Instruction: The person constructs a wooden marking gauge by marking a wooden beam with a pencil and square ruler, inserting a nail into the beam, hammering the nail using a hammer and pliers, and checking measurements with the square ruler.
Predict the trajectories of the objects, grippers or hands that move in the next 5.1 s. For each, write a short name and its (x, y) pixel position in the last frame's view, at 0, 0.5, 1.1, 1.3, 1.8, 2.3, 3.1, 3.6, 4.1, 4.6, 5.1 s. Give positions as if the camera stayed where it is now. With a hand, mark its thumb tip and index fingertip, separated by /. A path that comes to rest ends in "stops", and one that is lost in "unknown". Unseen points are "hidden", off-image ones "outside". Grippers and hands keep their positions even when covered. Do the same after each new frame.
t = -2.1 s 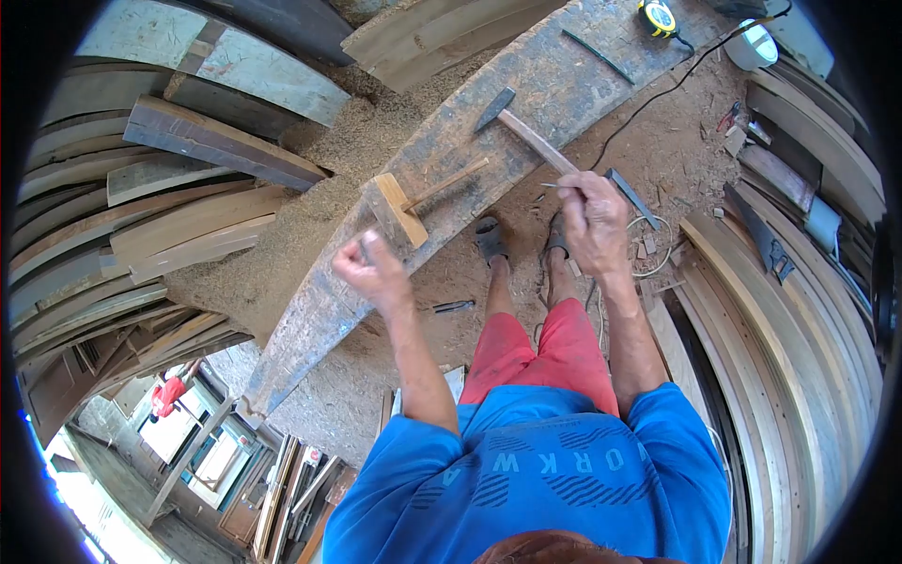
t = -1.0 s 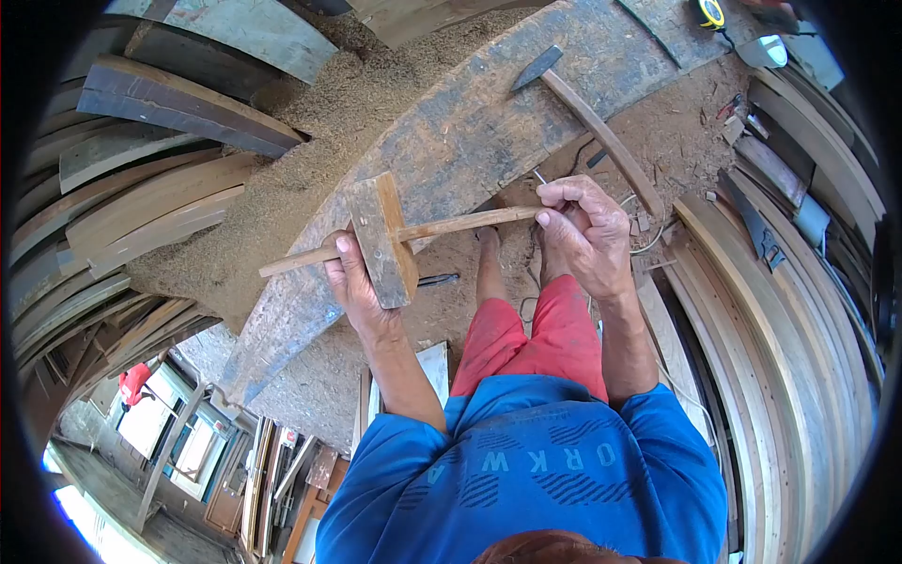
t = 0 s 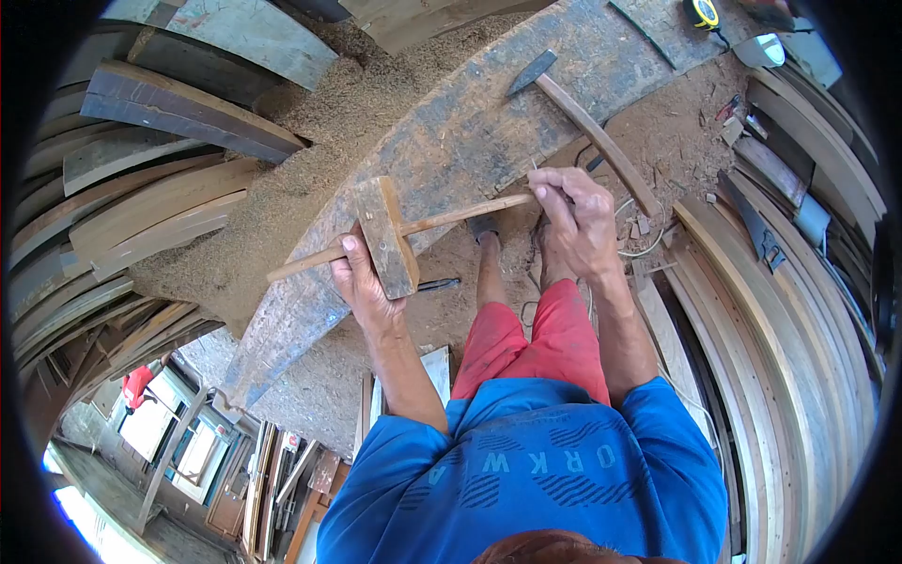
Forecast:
wooden marking gauge: (388, 235) (381, 225) (381, 223) (380, 222) (379, 217) (379, 217) (380, 218) (380, 216) (378, 209) stops
thin metal nail: (536, 166) (515, 129) (513, 113) (513, 113) (513, 113) (513, 113) (513, 113) (513, 113) hidden hidden hidden
small metal nail: hidden hidden hidden hidden hidden hidden hidden hidden hidden (605, 282) (651, 441)
left hand: (348, 241)/(361, 225) (356, 229)/(362, 219) (360, 226)/(365, 219) (360, 225)/(365, 220) (362, 228)/(368, 227) (356, 232)/(365, 228) (345, 236)/(352, 229) (334, 248)/(347, 236) (414, 204)/(399, 189) (600, 287)/(598, 276) (643, 438)/(654, 413)
right hand: (543, 193)/(539, 177) (531, 141)/(523, 122) (495, 185)/(494, 172) (487, 182)/(489, 172) (491, 184)/(492, 167) (532, 178)/(534, 160) (713, 151)/(711, 143) (676, 28)/(675, 24) (686, 47)/(685, 45) (612, 294)/(623, 283) (673, 465)/(683, 433)

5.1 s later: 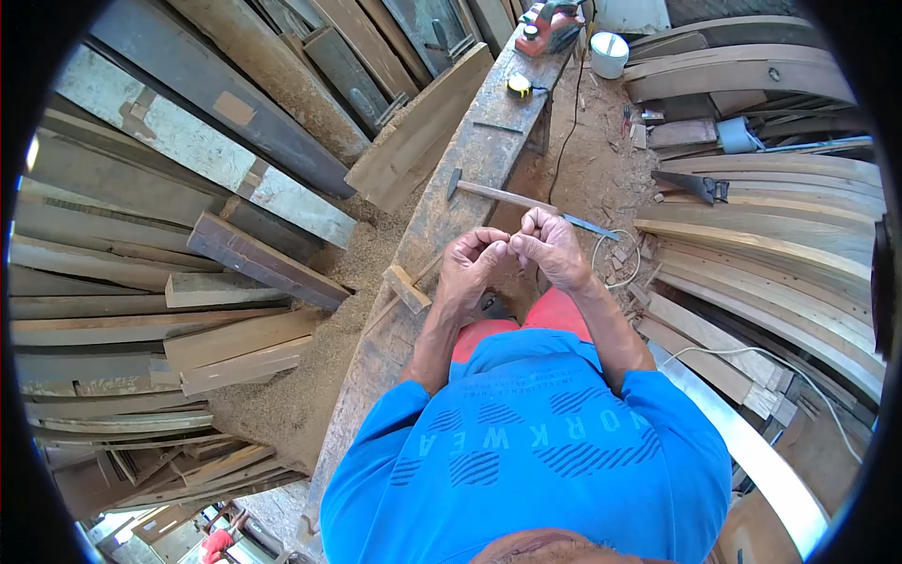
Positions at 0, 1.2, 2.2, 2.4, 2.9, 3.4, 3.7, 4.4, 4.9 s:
red-handled pliers: (626, 121) (626, 121) (626, 121) (626, 121) (625, 117) (624, 114) (634, 80) (517, 53) (508, 77)
left hand: (503, 245)/(505, 238) (508, 128)/(507, 129) (478, 77)/(476, 82) (465, 83)/(460, 90) (443, 117)/(440, 123) (455, 94)/(452, 100) (465, 77)/(463, 82) (488, 54)/(489, 59) (475, 73)/(482, 74)
right hand: (515, 238)/(527, 236) (603, 184)/(608, 184) (626, 121)/(628, 126) (626, 130)/(625, 132) (615, 130)/(618, 132) (627, 118)/(627, 127) (641, 96)/(644, 104) (558, 71)/(539, 79) (549, 86)/(550, 87)

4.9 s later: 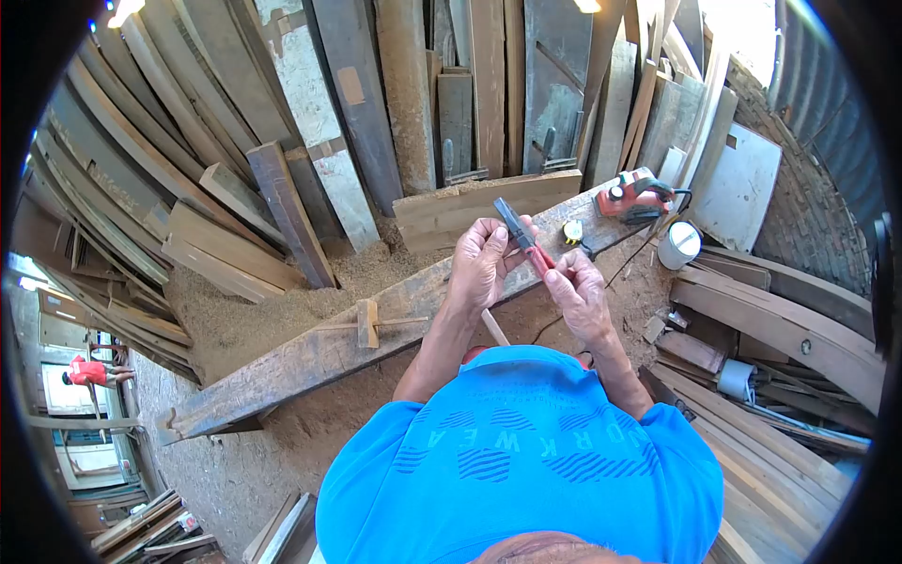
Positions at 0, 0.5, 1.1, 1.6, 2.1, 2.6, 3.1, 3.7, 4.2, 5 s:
red-handled pliers: (527, 244) (518, 259) (559, 276) (547, 239) (492, 267) (478, 269) (457, 272) (439, 274) (452, 282) (459, 268)
left hand: (500, 227)/(506, 230) (463, 220)/(465, 221) (523, 229)/(522, 221) (518, 220)/(518, 216) (497, 226)/(494, 225) (490, 224)/(487, 234) (477, 224)/(478, 226) (452, 228)/(458, 230) (455, 242)/(460, 244) (446, 234)/(461, 230)
right hand: (549, 273)/(553, 273) (526, 298)/(517, 275) (548, 331)/(533, 293) (534, 294)/(527, 262) (493, 316)/(490, 280) (479, 319)/(475, 282) (471, 323)/(457, 292) (454, 321)/(440, 302) (469, 321)/(453, 317) (469, 310)/(452, 288)

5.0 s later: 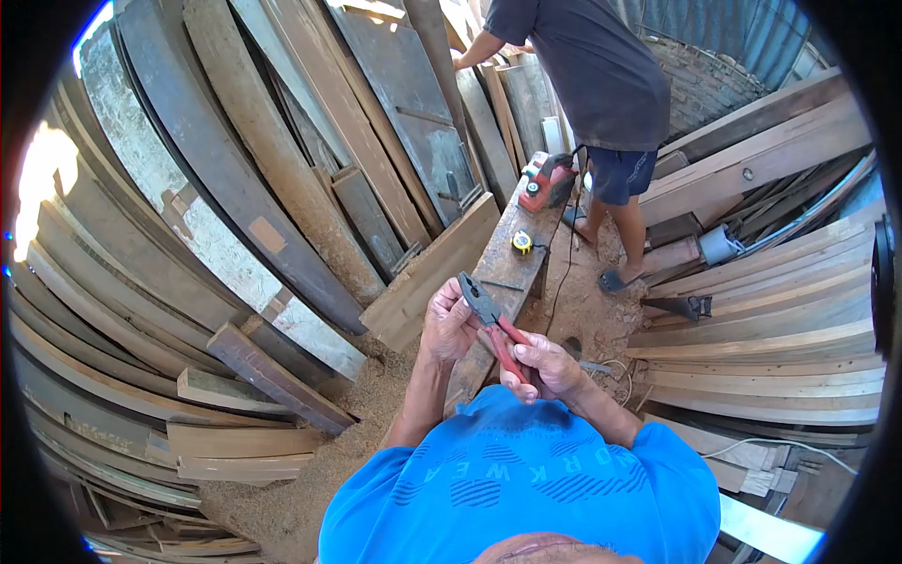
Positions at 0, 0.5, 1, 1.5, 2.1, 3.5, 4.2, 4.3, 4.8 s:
red-handled pliers: (493, 320) (492, 323) (503, 332) (510, 336) (510, 337) (501, 342) (501, 346) (501, 347) (496, 341)
left hand: (464, 302)/(469, 293) (462, 306)/(470, 294) (474, 310)/(482, 299) (487, 311)/(488, 309) (488, 310)/(490, 308) (482, 320)/(486, 312) (485, 324)/(484, 321) (484, 324)/(485, 320) (484, 320)/(489, 314)
right hand: (523, 344)/(494, 340) (522, 347)/(492, 344) (534, 355)/(510, 362) (545, 356)/(521, 367) (543, 358)/(520, 371) (522, 370)/(497, 356) (531, 367)/(510, 382) (530, 367)/(512, 382) (520, 368)/(494, 371)

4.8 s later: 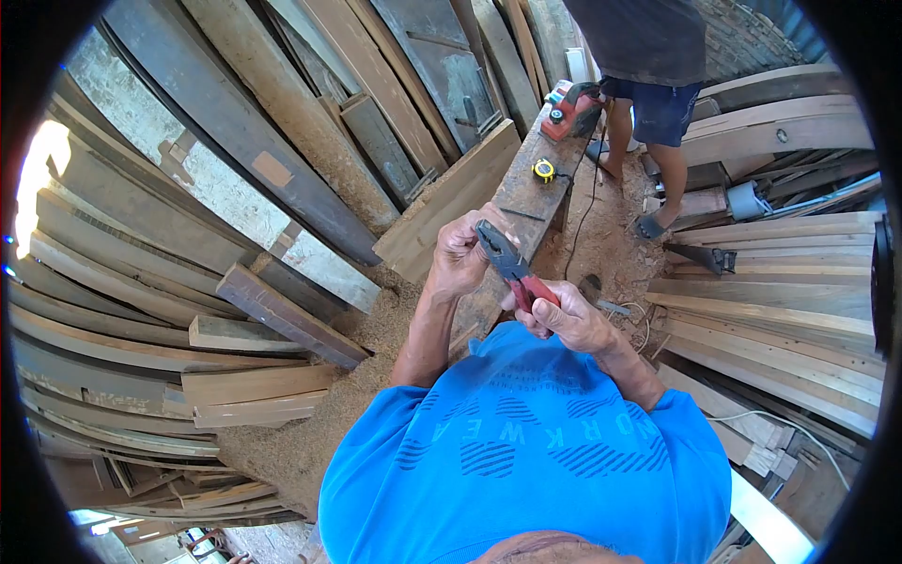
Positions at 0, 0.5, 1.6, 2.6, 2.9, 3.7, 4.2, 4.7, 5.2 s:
red-handled pliers: (514, 272) (515, 279) (540, 247) (528, 257) (537, 254) (473, 291) (478, 285) (474, 293) (505, 291)
left hand: (502, 248)/(508, 241) (510, 240)/(510, 242) (515, 219)/(520, 215) (505, 227)/(498, 226) (513, 220)/(512, 220) (460, 256)/(462, 256) (459, 259)/(464, 253) (466, 272)/(468, 257) (494, 257)/(508, 258)
right hand: (541, 306)/(512, 306) (535, 304)/(499, 308) (565, 272)/(546, 289) (566, 285)/(543, 294) (569, 278)/(541, 285) (484, 312)/(469, 338) (479, 311)/(474, 327) (484, 318)/(472, 339) (513, 317)/(495, 339)

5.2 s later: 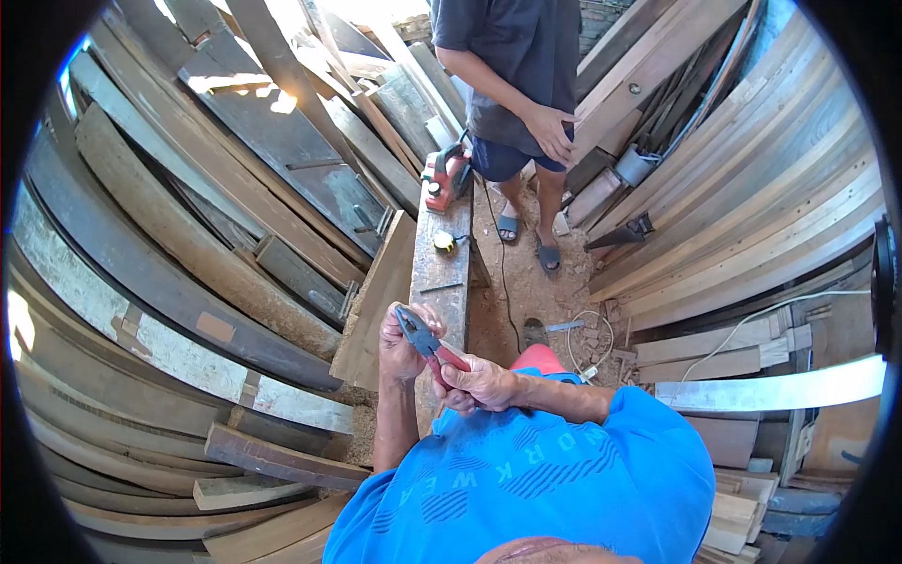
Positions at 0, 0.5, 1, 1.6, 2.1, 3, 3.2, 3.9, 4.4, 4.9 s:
red-handled pliers: (430, 350) (450, 319) (443, 317) (425, 337) (420, 348) (415, 395) stops
left hand: (407, 326)/(420, 323) (474, 336)/(467, 322) (469, 327)/(459, 322) (443, 341)/(450, 332) (434, 348)/(445, 350) (430, 402)/(427, 413) (428, 397)/(420, 406) stops
right hand: (445, 366)/(442, 392) (454, 334)/(454, 350) (443, 334)/(440, 340) (444, 359)/(442, 342) (447, 379)/(449, 366) (452, 380)/(460, 377) (453, 386)/(461, 383) (527, 348)/(530, 354) (539, 354)/(540, 357) (531, 355)/(531, 358)

